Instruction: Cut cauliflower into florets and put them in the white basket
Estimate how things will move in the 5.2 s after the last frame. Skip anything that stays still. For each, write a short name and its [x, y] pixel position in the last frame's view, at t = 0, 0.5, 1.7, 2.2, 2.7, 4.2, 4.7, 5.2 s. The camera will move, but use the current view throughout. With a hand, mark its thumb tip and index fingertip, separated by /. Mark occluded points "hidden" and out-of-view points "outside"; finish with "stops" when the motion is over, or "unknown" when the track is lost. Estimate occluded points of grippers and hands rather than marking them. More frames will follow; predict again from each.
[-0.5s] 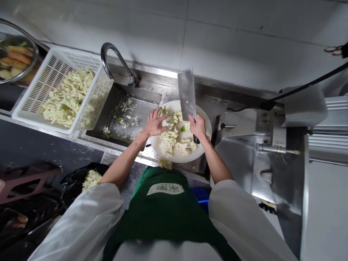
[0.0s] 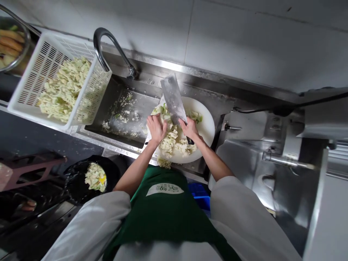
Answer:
steel cleaver: [174, 102] [165, 99] [171, 88] [170, 97] [169, 101] [159, 108] [156, 106] [167, 108]
handful of cauliflower trimmings: [161, 112] [159, 114] [179, 123] [179, 126] [178, 126] [154, 117] [152, 115] [147, 122]
left hand: [166, 120]/[160, 116] [166, 121]/[160, 116] [175, 123]/[176, 117] [176, 124]/[177, 118] [175, 122]/[174, 116] unknown
right hand: [179, 120]/[180, 123] [171, 117]/[173, 121] [180, 104]/[183, 109] [176, 109]/[180, 113] [174, 110]/[179, 113] [164, 129]/[162, 129] [162, 128]/[161, 125] [171, 123]/[171, 125]

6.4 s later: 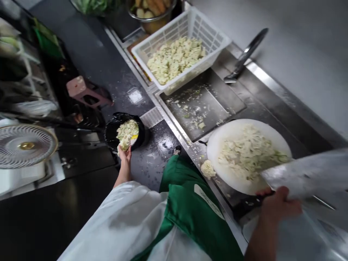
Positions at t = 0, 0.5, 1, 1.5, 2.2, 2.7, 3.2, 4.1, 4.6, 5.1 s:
steel cleaver: [307, 176] [317, 209] [297, 242] [265, 189] [271, 186] [268, 186] [268, 185] [266, 190] [239, 195] [226, 176]
cauliflower chunk: [208, 170] [208, 168] [206, 169] [229, 150] stops
green cauliflower stem piece: [280, 157] [280, 157] [280, 157] [280, 157] [280, 157] [282, 160] [284, 162] [251, 119] hidden hidden
left hand: [124, 141]/[126, 142] [197, 163]/[204, 163] [199, 169]/[203, 170] [231, 165]/[239, 154] [291, 149]/[297, 146] [303, 172]/[301, 173] [297, 170]/[299, 173] [273, 133]/[262, 127] unknown
right hand: [279, 184]/[268, 178] [281, 214]/[270, 216] [260, 235]/[250, 237] [248, 198]/[246, 198] [257, 199]/[251, 198] [255, 201]/[249, 200] [256, 202]/[249, 201] [258, 205]/[251, 205] [240, 221]/[238, 222] [226, 197]/[227, 198]

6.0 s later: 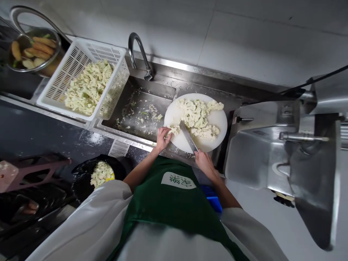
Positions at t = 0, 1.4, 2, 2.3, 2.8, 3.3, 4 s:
steel cleaver: [188, 138] [167, 113] [179, 117] [173, 109] [170, 116] [170, 116] [192, 106]
cauliflower chunk: [175, 130] [167, 129] [171, 127] [171, 125] [169, 128] [169, 132] [178, 126]
left hand: [173, 134]/[172, 131] [169, 130]/[168, 127] [167, 128]/[167, 126] [169, 127]/[169, 127] [167, 128]/[168, 128] [168, 133]/[168, 132] [180, 129]/[176, 121]
right hand: [196, 153]/[196, 154] [174, 130]/[175, 132] [180, 130]/[181, 131] [178, 128]/[180, 129] [175, 130]/[177, 131] [173, 133]/[175, 135] [192, 124]/[193, 125]

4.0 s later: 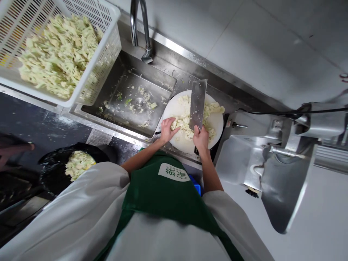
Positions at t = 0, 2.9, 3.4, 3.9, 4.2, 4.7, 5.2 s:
steel cleaver: [198, 107] hidden hidden [222, 138] [180, 130] [184, 120] [184, 119]
cauliflower chunk: hidden hidden [190, 131] [180, 126] [157, 117] [177, 127] [177, 126]
left hand: [180, 128]/[176, 119] [33, 9]/outside [190, 144]/[196, 137] [177, 131]/[175, 121] [159, 126]/[155, 114] [174, 133]/[175, 132] [175, 132]/[176, 132]

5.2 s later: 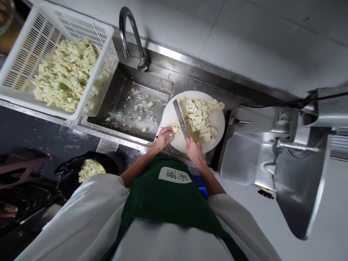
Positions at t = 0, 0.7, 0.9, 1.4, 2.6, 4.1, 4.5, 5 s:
steel cleaver: [182, 120] [175, 116] [169, 116] [171, 114] [175, 110] [207, 102] [221, 130] [201, 134]
cauliflower chunk: [175, 128] [171, 128] [171, 128] [171, 128] [174, 127] [184, 125] [180, 124] [155, 113]
left hand: [174, 134]/[175, 134] [171, 133]/[172, 131] [171, 132]/[172, 131] [170, 132]/[171, 130] [172, 129]/[170, 128] [185, 132]/[185, 121] [183, 131]/[185, 120] [150, 102]/[153, 107]
right hand: [187, 138]/[188, 140] [183, 135]/[184, 135] [178, 133]/[179, 133] [178, 129]/[179, 130] [185, 128]/[185, 128] [203, 122]/[201, 123] [212, 145]/[209, 147] unknown

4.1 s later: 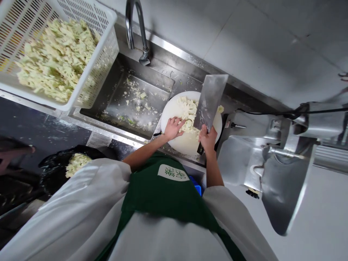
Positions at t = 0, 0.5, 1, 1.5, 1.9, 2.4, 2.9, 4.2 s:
steel cleaver: [210, 104] [219, 133] [200, 135] [183, 137] [186, 134] [186, 134] [185, 133] [176, 126]
cauliflower chunk: [184, 125] [180, 124] [156, 111] hidden hidden hidden hidden hidden
small cauliflower chunk: hidden hidden hidden hidden hidden [171, 110] [173, 122] [172, 129]
left hand: [184, 132]/[185, 121] [182, 131]/[185, 120] [153, 100]/[155, 105] unknown
right hand: [204, 125]/[201, 125] [210, 148]/[206, 149] unknown

